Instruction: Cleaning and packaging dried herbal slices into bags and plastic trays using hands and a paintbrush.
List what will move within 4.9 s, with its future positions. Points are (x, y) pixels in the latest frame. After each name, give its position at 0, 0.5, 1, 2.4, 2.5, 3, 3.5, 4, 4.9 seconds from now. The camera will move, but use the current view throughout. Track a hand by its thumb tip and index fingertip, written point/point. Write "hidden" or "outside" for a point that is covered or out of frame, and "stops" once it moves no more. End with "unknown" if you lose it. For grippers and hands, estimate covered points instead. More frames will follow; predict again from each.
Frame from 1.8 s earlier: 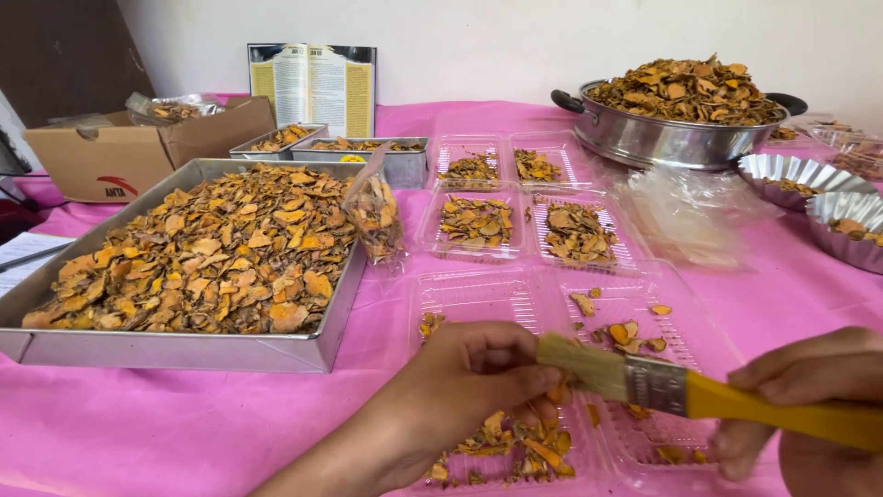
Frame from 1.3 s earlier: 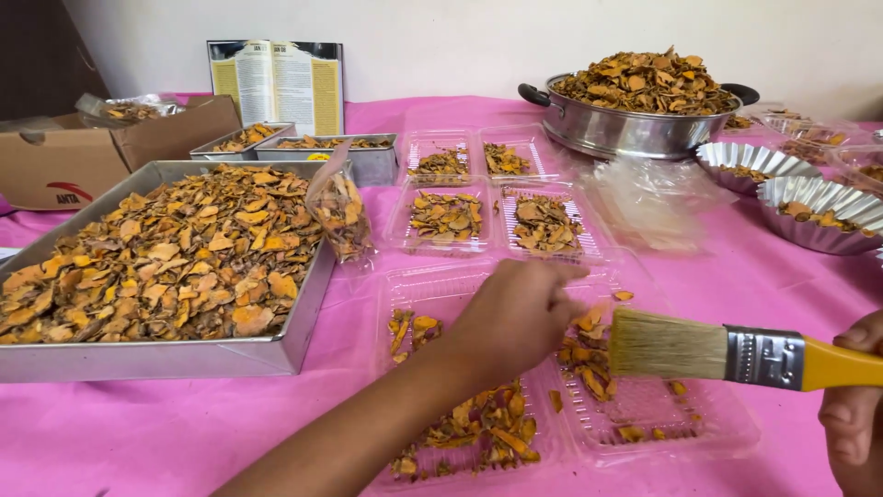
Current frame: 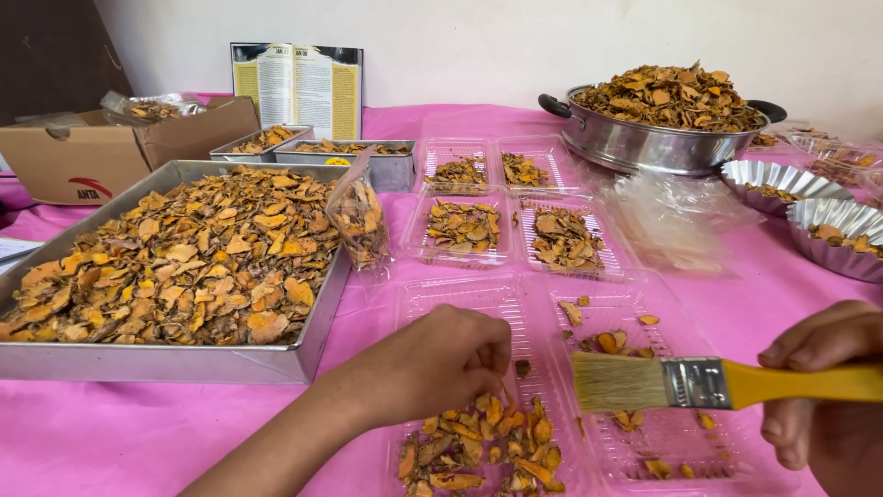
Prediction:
yellow-handled paintbrush: (752, 384) (701, 337) (705, 328) (791, 361) (790, 363) (780, 364) (694, 343) (673, 358) (863, 398)
dried herbal slice: hidden hidden hidden hidden (497, 362) (503, 340) (509, 318) (510, 305) hidden
left hand: (479, 378)/(492, 382) (524, 330)/(528, 322) (524, 321)/(528, 312) (493, 385)/(503, 389) (485, 360)/(502, 356) (499, 386)/(501, 390) (510, 318)/(515, 304) (502, 317)/(512, 303) (486, 332)/(459, 342)
right hand: (876, 362)/(797, 361) (798, 291)/(722, 325) (823, 290)/(723, 317) outside/(822, 350) outside/(823, 351) outside/(810, 350) (792, 289)/(708, 329) (764, 315)/(678, 345) outside

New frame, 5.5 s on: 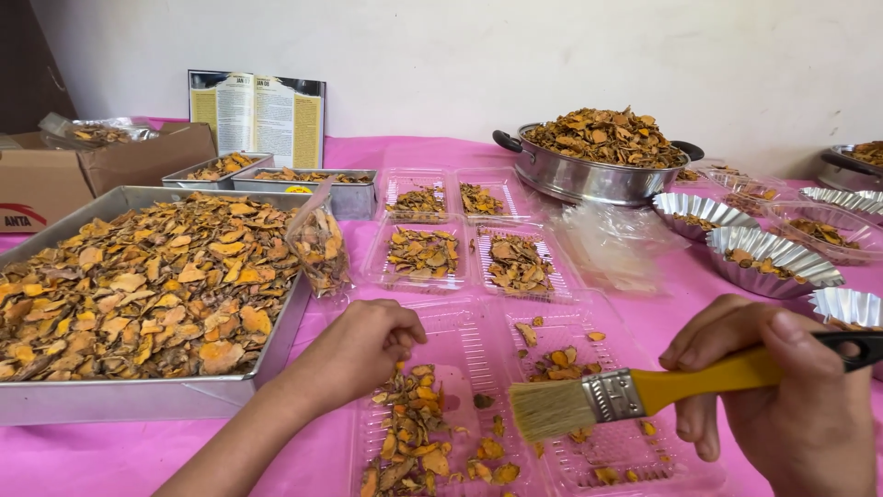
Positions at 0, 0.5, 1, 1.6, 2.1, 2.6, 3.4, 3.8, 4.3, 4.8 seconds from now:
yellow-handled paintbrush: (673, 387) (625, 360) (597, 368) (721, 333) (718, 346) (552, 349) (687, 360) (641, 351) (640, 353) (681, 328)
dried herbal slice: hidden (434, 346) (477, 358) hidden hidden hidden hidden hidden hidden hidden
dried herbal slice: hidden hidden hidden hidden hidden hidden hidden (436, 315) (476, 317) (519, 320)
left hand: (399, 348)/(423, 347) (434, 341)/(443, 325) (475, 350)/(479, 332) (549, 326)/(555, 305) (585, 330)/(569, 304) (591, 353)/(537, 364) (375, 349)/(401, 353) (432, 310)/(447, 298) (483, 317)/(499, 293) (504, 318)/(519, 291)
right hand: (769, 320)/(691, 365) (685, 295)/(624, 339) (651, 304)/(598, 350) (837, 291)/(759, 323) (841, 364)/(766, 337) (629, 333)/(584, 340) (799, 336)/(727, 344) (731, 338)/(681, 342) (727, 337)/(674, 345) (760, 318)/(700, 341)

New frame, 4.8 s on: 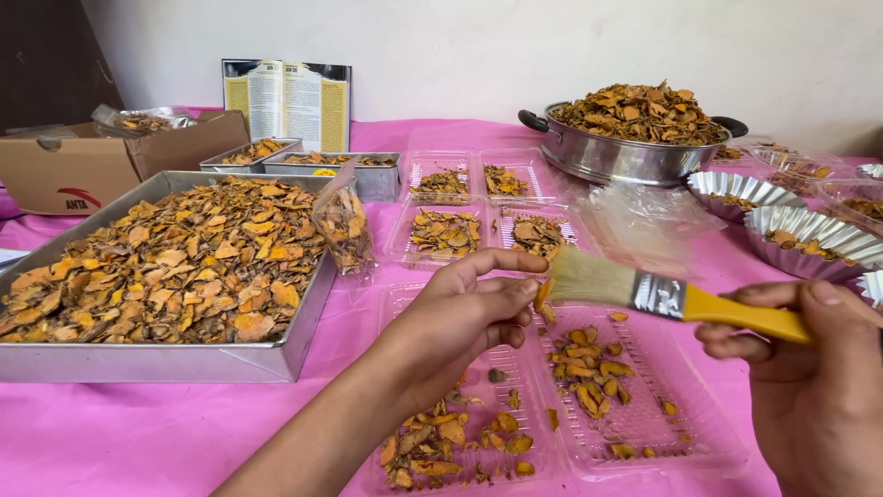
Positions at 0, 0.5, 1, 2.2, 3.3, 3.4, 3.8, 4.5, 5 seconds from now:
yellow-handled paintbrush: (715, 308) (763, 352) (721, 372) (622, 350) (678, 389) (688, 390) (673, 399) (635, 342) (639, 360)
dried herbal slice: (544, 298) (550, 329) (551, 330) hidden hidden hidden hidden hidden hidden
dried herbal slice: hidden hidden hidden (493, 339) (553, 312) (553, 312) (553, 312) hidden hidden
left hand: (528, 295)/(543, 268) (529, 324)/(556, 337) (432, 372)/(455, 377) (478, 336)/(488, 318) (541, 312)/(563, 289) (505, 318)/(525, 279) (452, 402)/(450, 376) (472, 344)/(480, 335) (479, 334)/(487, 324)
right hand: (804, 298)/(735, 322) (877, 317)/(798, 339) (818, 328)/(751, 353) (688, 323)/(634, 340) (770, 354)/(698, 370) (777, 355)/(707, 369) (752, 353)/(694, 380) (692, 323)/(650, 334) (698, 332)/(646, 335)

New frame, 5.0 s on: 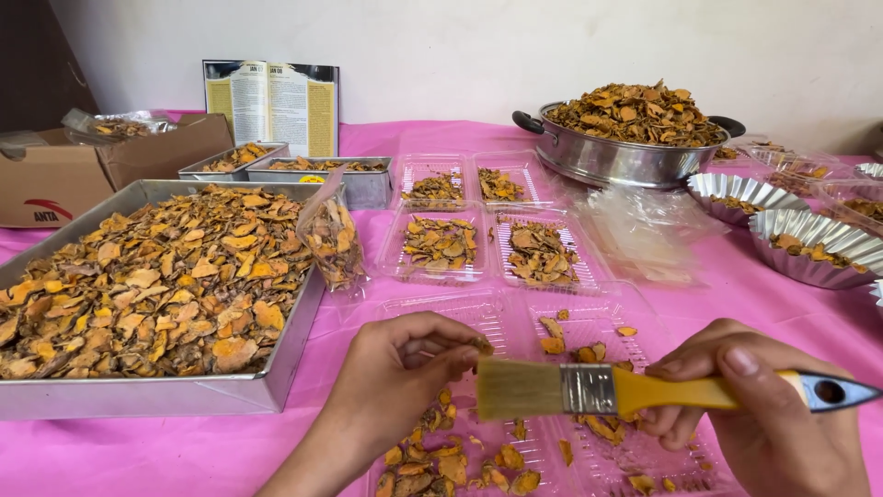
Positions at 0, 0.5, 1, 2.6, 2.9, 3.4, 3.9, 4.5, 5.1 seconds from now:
yellow-handled paintbrush: (653, 392) (659, 374) (793, 331) hidden (772, 415) (704, 425) (613, 371) (640, 349) (646, 407)
long brown dried herbal slice: hidden hidden hidden hidden hidden (456, 353) (461, 329) (477, 344) (494, 341)
left hand: (475, 357)/(483, 346) (483, 355)/(486, 346) (586, 352)/(602, 352) (421, 400)/(422, 373) (421, 354)/(422, 351) (440, 360)/(447, 364) (459, 337)/(462, 326) (476, 349)/(478, 337) (487, 355)/(491, 341)
right hand: (719, 362)/(660, 364) (727, 356)/(673, 357) outside/(825, 325) unknown

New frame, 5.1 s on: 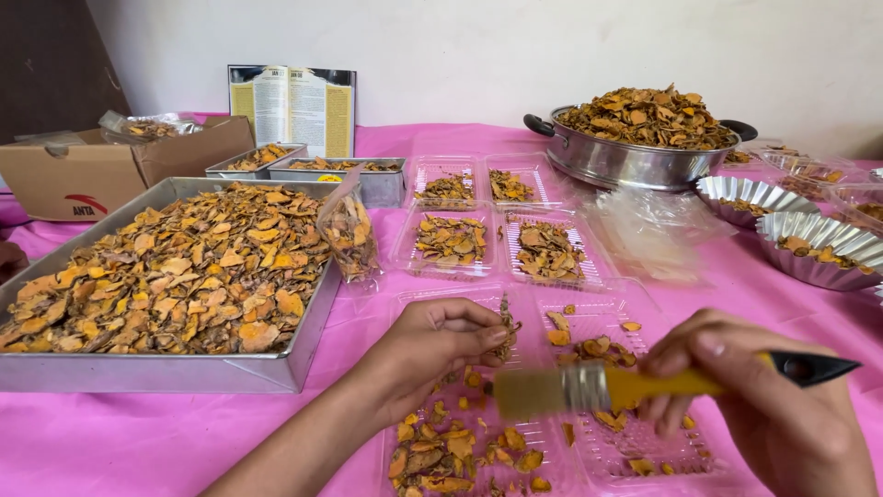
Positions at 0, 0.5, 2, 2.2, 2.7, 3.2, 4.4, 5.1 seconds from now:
yellow-handled paintbrush: (648, 384) (767, 340) (721, 377) (708, 381) (697, 392) (680, 389) (819, 391) (747, 393)
small bunch of dried herbal slices: hidden hidden hidden (463, 453) (464, 417) (491, 377) hidden hidden
left hand: (500, 341)/(504, 329) (595, 336)/(613, 321) (460, 486)/(500, 475) (466, 472)/(496, 461) (444, 420)/(453, 429) (484, 379)/(493, 364) (608, 337)/(624, 337) (430, 494)/(475, 446)
right hand: (711, 340)/(652, 354) outside/(803, 333) (820, 350)/(750, 361) (803, 353)/(734, 364) (781, 359)/(719, 372) (763, 371)/(700, 379) (816, 413)/(771, 417) (866, 374)/(788, 381)

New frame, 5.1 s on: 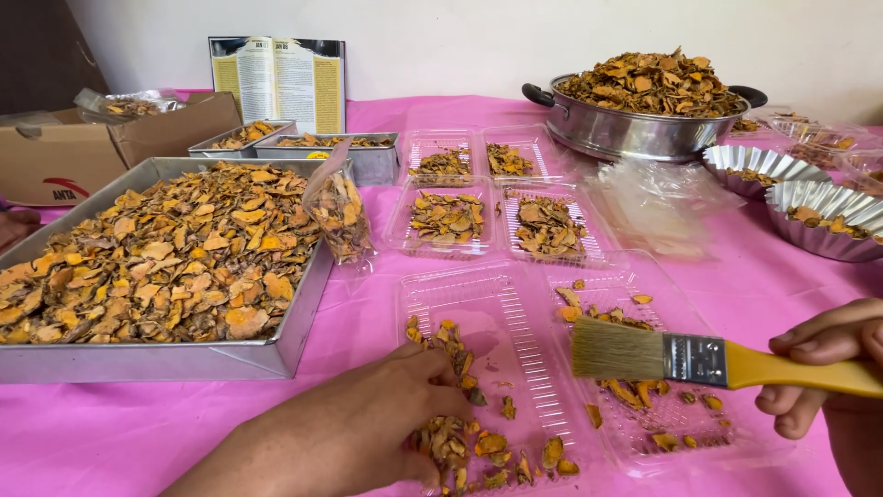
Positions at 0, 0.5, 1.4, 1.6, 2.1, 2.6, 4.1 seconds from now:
yellow-handled paintbrush: (756, 367) (739, 374) (654, 356) (661, 362) (657, 317) (802, 274) (770, 331)
small bunch of dried herbal slices: (441, 439) (444, 390) (486, 354) (483, 358) (487, 359) (559, 317) hidden
left hand: (429, 477)/(475, 428) (448, 410)/(463, 405) (483, 360)/(497, 344) (486, 361)/(498, 350) (491, 368)/(505, 354) (566, 316)/(571, 301) (469, 453)/(486, 429)
right hand: outside/(800, 355) (855, 340)/(781, 353) (729, 348)/(670, 362) (736, 344)/(674, 359) (722, 302)/(666, 318) outside/(821, 273) outside/(807, 312)

